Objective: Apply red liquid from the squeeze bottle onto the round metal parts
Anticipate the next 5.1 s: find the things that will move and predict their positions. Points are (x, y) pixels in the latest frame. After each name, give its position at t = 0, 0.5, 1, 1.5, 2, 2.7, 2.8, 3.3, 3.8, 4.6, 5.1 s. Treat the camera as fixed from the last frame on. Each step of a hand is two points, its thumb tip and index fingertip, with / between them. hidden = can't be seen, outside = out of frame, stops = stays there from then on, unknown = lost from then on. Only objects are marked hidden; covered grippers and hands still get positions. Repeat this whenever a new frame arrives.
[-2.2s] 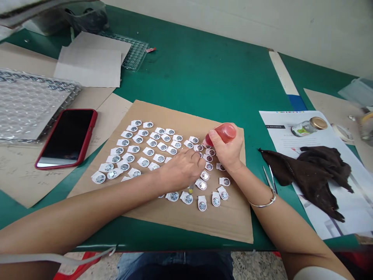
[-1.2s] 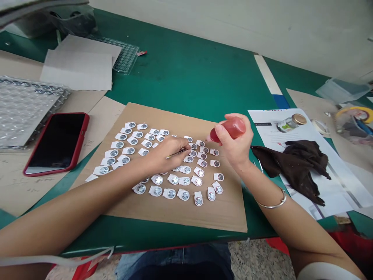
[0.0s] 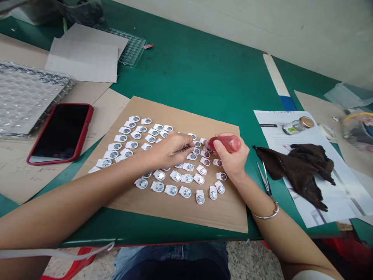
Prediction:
red squeeze bottle: (225, 144) (223, 147) (223, 147) (224, 147) (222, 147) (221, 147) (221, 147) (220, 146) (245, 137) (243, 140) (240, 141)
thin pointed metal tool with yellow end: (181, 151) (181, 151) (181, 150) (182, 150) (180, 147) (180, 145) (180, 145) (180, 145) (176, 138) (180, 162) (183, 163)
left hand: (192, 149)/(193, 151) (191, 149)/(192, 151) (192, 149)/(193, 152) (192, 149)/(193, 151) (192, 147)/(193, 150) (191, 147)/(193, 148) (191, 147)/(192, 148) (191, 147)/(193, 149) (195, 142)/(196, 140) (192, 160)/(194, 159) (193, 161)/(193, 163)
right hand: (214, 141)/(219, 138) (210, 147)/(216, 140) (210, 147)/(216, 141) (211, 145)/(217, 140) (210, 146)/(216, 141) (208, 146)/(214, 141) (209, 147)/(214, 140) (208, 146)/(214, 140) (247, 131)/(244, 129) (245, 133)/(245, 129) (242, 134)/(242, 129)

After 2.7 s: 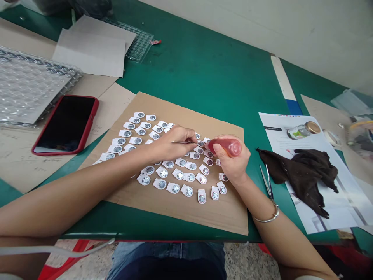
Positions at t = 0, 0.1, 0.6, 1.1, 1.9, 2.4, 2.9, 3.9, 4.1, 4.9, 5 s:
red squeeze bottle: (226, 147) (226, 147) (225, 147) (251, 138) (249, 142) (246, 143) (228, 145) (225, 145) stops
thin pointed metal tool with yellow end: (184, 143) (184, 143) (184, 143) (181, 135) (184, 160) (186, 161) (192, 175) stops
left hand: (195, 145)/(197, 147) (195, 145)/(196, 147) (195, 146)/(197, 147) (200, 141)/(201, 139) (196, 158)/(198, 158) (197, 159)/(196, 162) (193, 167)/(194, 170) (194, 168)/(199, 167) stops
right hand: (213, 146)/(219, 141) (213, 146)/(219, 140) (213, 146)/(219, 140) (254, 132)/(250, 130) (252, 135)/(251, 130) (249, 135)/(249, 130) (217, 144)/(220, 140) stops

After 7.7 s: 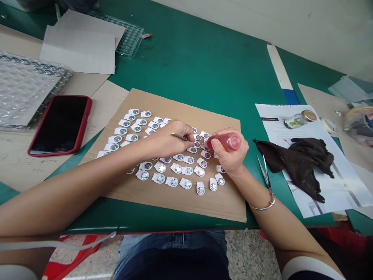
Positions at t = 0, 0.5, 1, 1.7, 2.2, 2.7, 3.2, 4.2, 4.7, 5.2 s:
red squeeze bottle: (225, 142) (228, 141) (226, 140) (224, 143) (223, 143) (223, 143) (223, 143) (219, 143) (267, 128) (303, 122)
thin pointed metal tool with yellow end: (183, 138) (182, 138) (183, 138) (183, 138) (183, 138) (183, 138) (183, 138) (183, 137) (181, 136) (121, 66)
left hand: (192, 144)/(192, 148) (192, 144)/(192, 147) (191, 144)/(192, 147) (192, 144)/(192, 147) (192, 145)/(192, 148) (191, 144)/(191, 147) (191, 144)/(192, 147) (193, 144)/(192, 147) (192, 143)/(192, 145) (168, 71)/(165, 67)
right hand: (210, 142)/(218, 136) (217, 139)/(222, 136) (213, 139)/(219, 136) (209, 143)/(217, 138) (210, 143)/(216, 138) (210, 142)/(216, 138) (211, 142)/(216, 138) (207, 143)/(213, 138) (283, 118)/(262, 122) (333, 113)/(299, 117)

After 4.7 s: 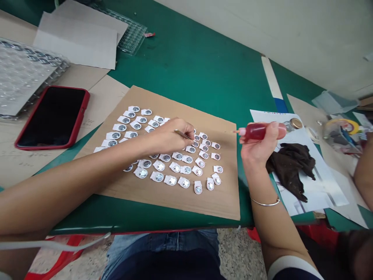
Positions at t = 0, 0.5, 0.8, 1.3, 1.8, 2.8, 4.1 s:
red squeeze bottle: (262, 131) (292, 129) (311, 151) (301, 168) (273, 162) (267, 155) (276, 161)
thin pointed metal tool with yellow end: (182, 135) (134, 63) (121, 52) (141, 72) (115, 86) (82, 104) (86, 110)
brown cardboard sheet carrying round metal parts: (169, 150) (169, 150) (169, 150) (169, 150) (169, 150) (173, 149) (183, 159)
left hand: (193, 143)/(192, 144) (178, 72)/(174, 68) (174, 65)/(169, 61) (182, 80)/(178, 78) unknown
right hand: (277, 123)/(258, 126) (318, 122)/(289, 124) (293, 146)/(312, 147) (287, 160)/(303, 158) (291, 158)/(272, 157) (278, 150)/(264, 150) (289, 155)/(274, 155)

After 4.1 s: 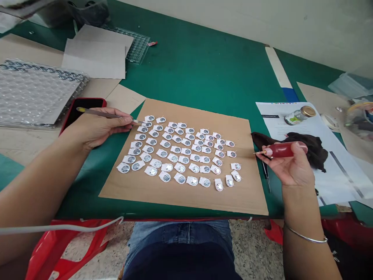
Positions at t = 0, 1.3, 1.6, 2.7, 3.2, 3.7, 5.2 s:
red squeeze bottle: (284, 150) (257, 119) (247, 121) (226, 135) stops
thin pointed metal tool with yellow end: (105, 114) (199, 159) (201, 167) (205, 176) (205, 176) (205, 176) (200, 167)
left hand: (134, 120)/(131, 117) (210, 157)/(210, 158) (206, 162)/(208, 164) (207, 166)/(207, 170) (207, 167)/(207, 169) (205, 167)/(207, 170) (203, 161)/(204, 166)
right hand: (298, 142)/(282, 145) (269, 107)/(250, 107) (247, 111)/(242, 108) (213, 137)/(217, 135) (214, 136)/(218, 134) (214, 135)/(218, 134) (213, 137)/(221, 134)

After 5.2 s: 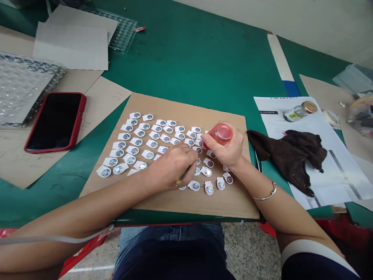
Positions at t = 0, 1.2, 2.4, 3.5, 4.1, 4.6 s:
red squeeze bottle: (219, 135) (228, 149) (226, 152) (225, 151) (224, 151) (225, 148)
thin pointed metal tool with yellow end: (187, 170) (185, 171) (182, 165) (178, 154) stops
left hand: (191, 164)/(191, 169) (192, 164)/(190, 169) (192, 160)/(191, 166) (189, 154)/(193, 157) stops
right hand: (202, 138)/(211, 135) (212, 149)/(218, 142) (210, 151)/(217, 145) (210, 150)/(216, 145) (209, 150)/(214, 145) (214, 146)/(218, 142)

